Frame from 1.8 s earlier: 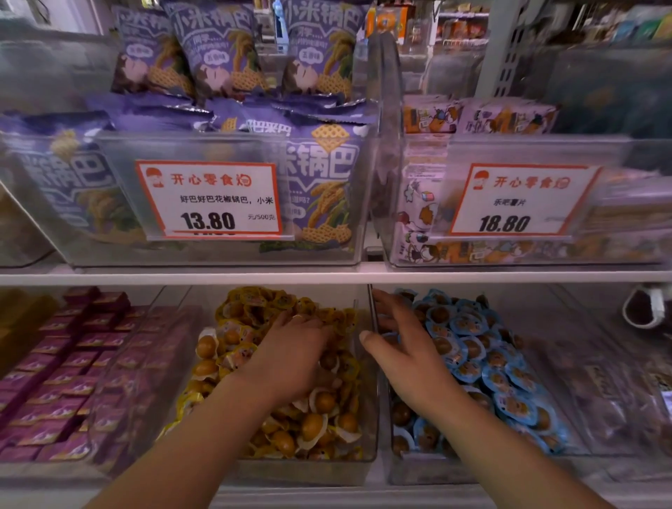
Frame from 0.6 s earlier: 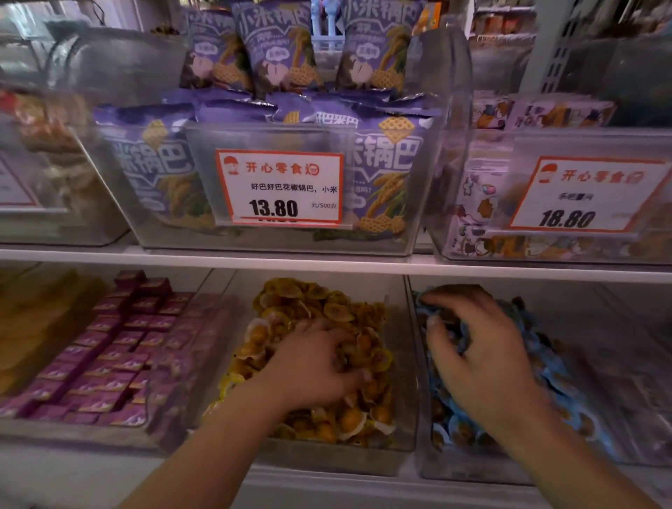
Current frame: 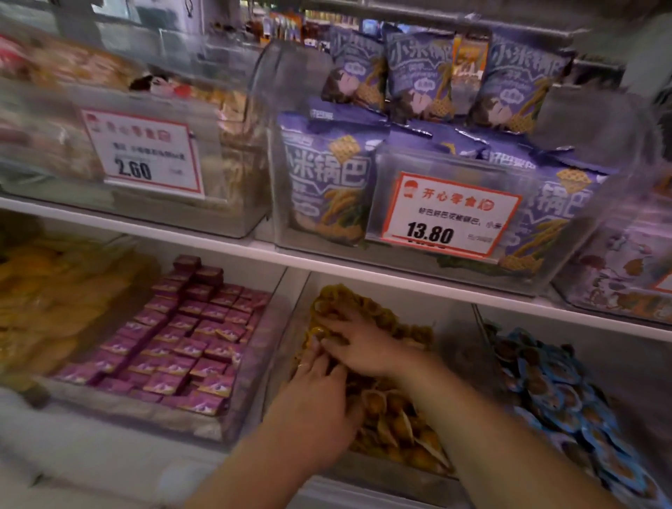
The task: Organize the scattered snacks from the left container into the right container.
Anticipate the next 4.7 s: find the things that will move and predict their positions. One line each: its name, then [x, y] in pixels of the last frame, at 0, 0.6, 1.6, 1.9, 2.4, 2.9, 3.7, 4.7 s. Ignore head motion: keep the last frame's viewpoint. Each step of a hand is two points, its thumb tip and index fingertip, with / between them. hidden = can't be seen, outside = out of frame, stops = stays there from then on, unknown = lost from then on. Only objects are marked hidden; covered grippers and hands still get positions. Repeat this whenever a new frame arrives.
pile of yellow-wrapped egg snacks: [368, 378] [375, 380] [369, 372] [379, 379] [368, 374] [375, 374] [361, 374] [356, 366]
blue-wrapped egg snack: hidden hidden hidden hidden hidden hidden [310, 332] [298, 321]
left hand: [366, 395]/[354, 359] [366, 343]/[335, 320] [342, 304]/[368, 314] [331, 357]/[345, 337] [368, 406]/[365, 384] [364, 355]/[366, 341] [318, 325]/[321, 313] [297, 307]/[303, 297]
right hand: [323, 340]/[315, 316] [402, 333]/[415, 334] [424, 308]/[389, 307] [423, 333]/[415, 335] [377, 376]/[383, 372] [391, 368]/[383, 354] [379, 326]/[347, 345] [366, 365]/[354, 392]

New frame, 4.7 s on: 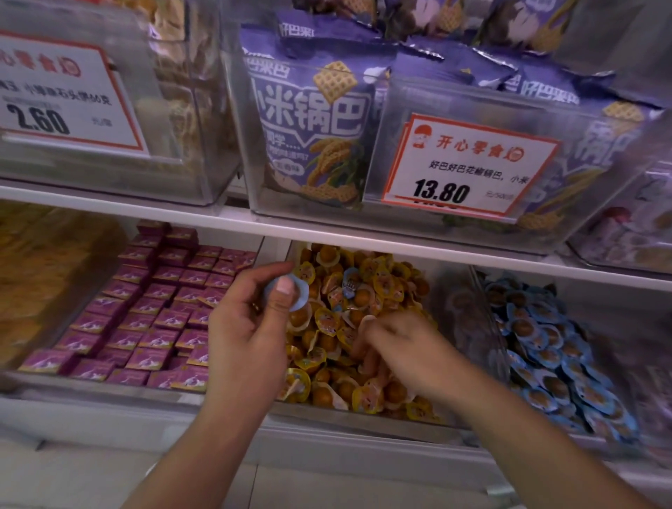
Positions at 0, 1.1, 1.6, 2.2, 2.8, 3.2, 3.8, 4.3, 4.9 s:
pile of yellow-wrapped egg snacks: [352, 331] [373, 338] [373, 338] [373, 338] [373, 338] [355, 323] [361, 337] [368, 332] [374, 334]
blue-wrapped egg snack: [287, 293] [340, 301] [359, 302] [514, 316] hidden hidden hidden hidden hidden
blue-wrapped egg snack: [351, 282] [392, 289] [409, 301] [579, 329] hidden hidden hidden hidden hidden
left hand: [284, 278]/[290, 266] [338, 303]/[345, 284] [375, 298]/[373, 275] [522, 396]/[502, 299] [301, 291]/[320, 265] [275, 317]/[293, 294] [280, 312]/[299, 298] stops
right hand: [361, 328]/[349, 353] [381, 287]/[380, 294] [402, 313]/[386, 301] [530, 326]/[499, 306] [452, 318]/[425, 299] [287, 392]/[282, 376] [337, 344]/[326, 328] [362, 348]/[372, 338] [330, 345]/[323, 320]

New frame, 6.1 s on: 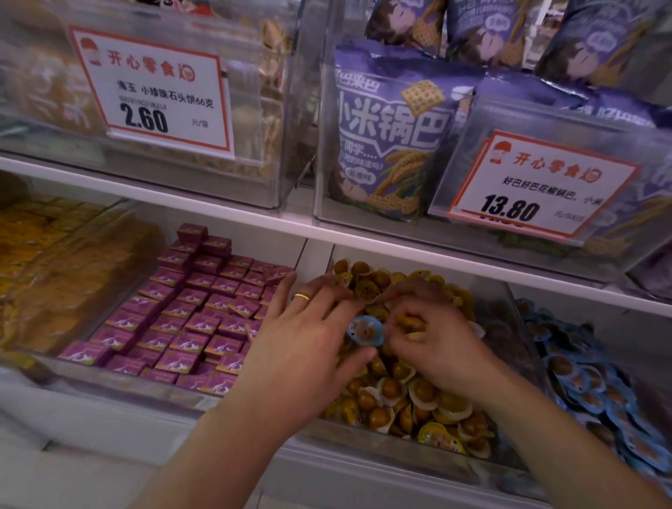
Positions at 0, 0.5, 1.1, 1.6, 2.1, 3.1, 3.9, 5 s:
pile of yellow-wrapped egg snacks: [404, 362] [403, 356] [398, 358] [403, 355] [404, 355] [449, 356] [449, 356] [388, 359]
blue-wrapped egg snack: [365, 331] [335, 306] [335, 304] [336, 303] [336, 304] [471, 367] hidden hidden
left hand: [370, 347]/[361, 317] [348, 307]/[340, 296] [345, 303]/[340, 289] [347, 302]/[340, 287] [347, 302]/[340, 288] [484, 407]/[462, 319] [322, 311]/[334, 287] [317, 322]/[320, 295]
right hand: [379, 330]/[384, 333] [345, 338]/[349, 306] [366, 348]/[368, 332] [349, 346]/[353, 335] [339, 357]/[338, 333] [446, 358]/[431, 348] [422, 327]/[401, 305] [352, 296]/[357, 267]

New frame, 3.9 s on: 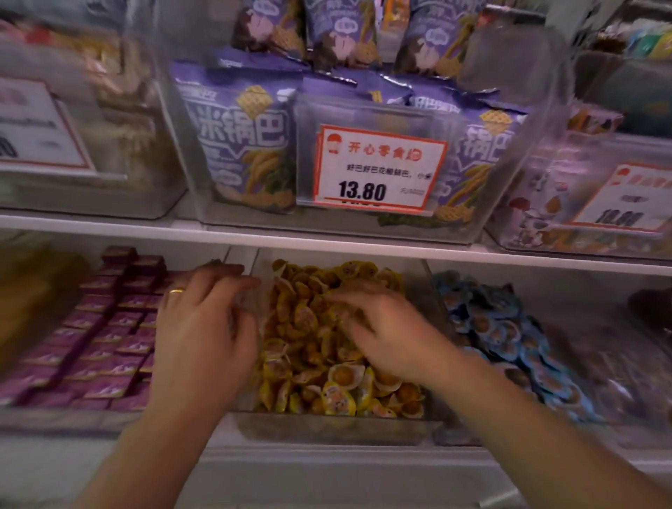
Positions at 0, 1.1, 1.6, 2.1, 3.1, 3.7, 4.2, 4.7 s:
pile of yellow-wrapped egg snacks: [331, 341] [318, 346] [312, 337] [329, 354] [324, 345] [342, 346] [342, 346] [354, 352]
blue-wrapped egg snack: hidden hidden hidden hidden hidden [372, 334] [419, 310] hidden
left hand: [239, 311]/[253, 286] [242, 323]/[245, 296] [240, 319]/[244, 297] [244, 321]/[246, 296] [308, 361]/[323, 319] [276, 331]/[312, 307] [336, 337]/[347, 328] [418, 310]/[406, 287]
right hand: [343, 311]/[326, 294] [291, 293]/[296, 265] [286, 370]/[277, 338] [324, 275]/[338, 279] [320, 307]/[319, 327] [366, 336]/[358, 321] [420, 305]/[417, 297] [424, 306]/[425, 278]

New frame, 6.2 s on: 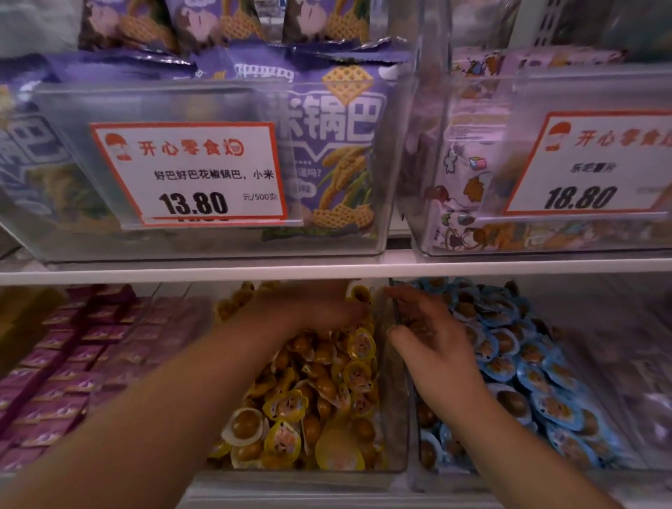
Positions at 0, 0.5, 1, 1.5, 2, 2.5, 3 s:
pile of yellow-wrapped egg snacks: [304, 383] [290, 385] [307, 377] [286, 384] [293, 368] [294, 370] [295, 362]
left hand: [369, 316]/[359, 317] [326, 343]/[313, 349] [353, 315]/[333, 313] [368, 372]/[366, 383] [348, 436]/[365, 341] [306, 329]/[296, 280] [363, 357]/[364, 317]
right hand: [391, 329]/[382, 291] [388, 329]/[383, 292] [386, 327]/[379, 292] [407, 387]/[407, 357] [430, 349]/[422, 337] [441, 348]/[433, 340] [443, 348]/[435, 339]

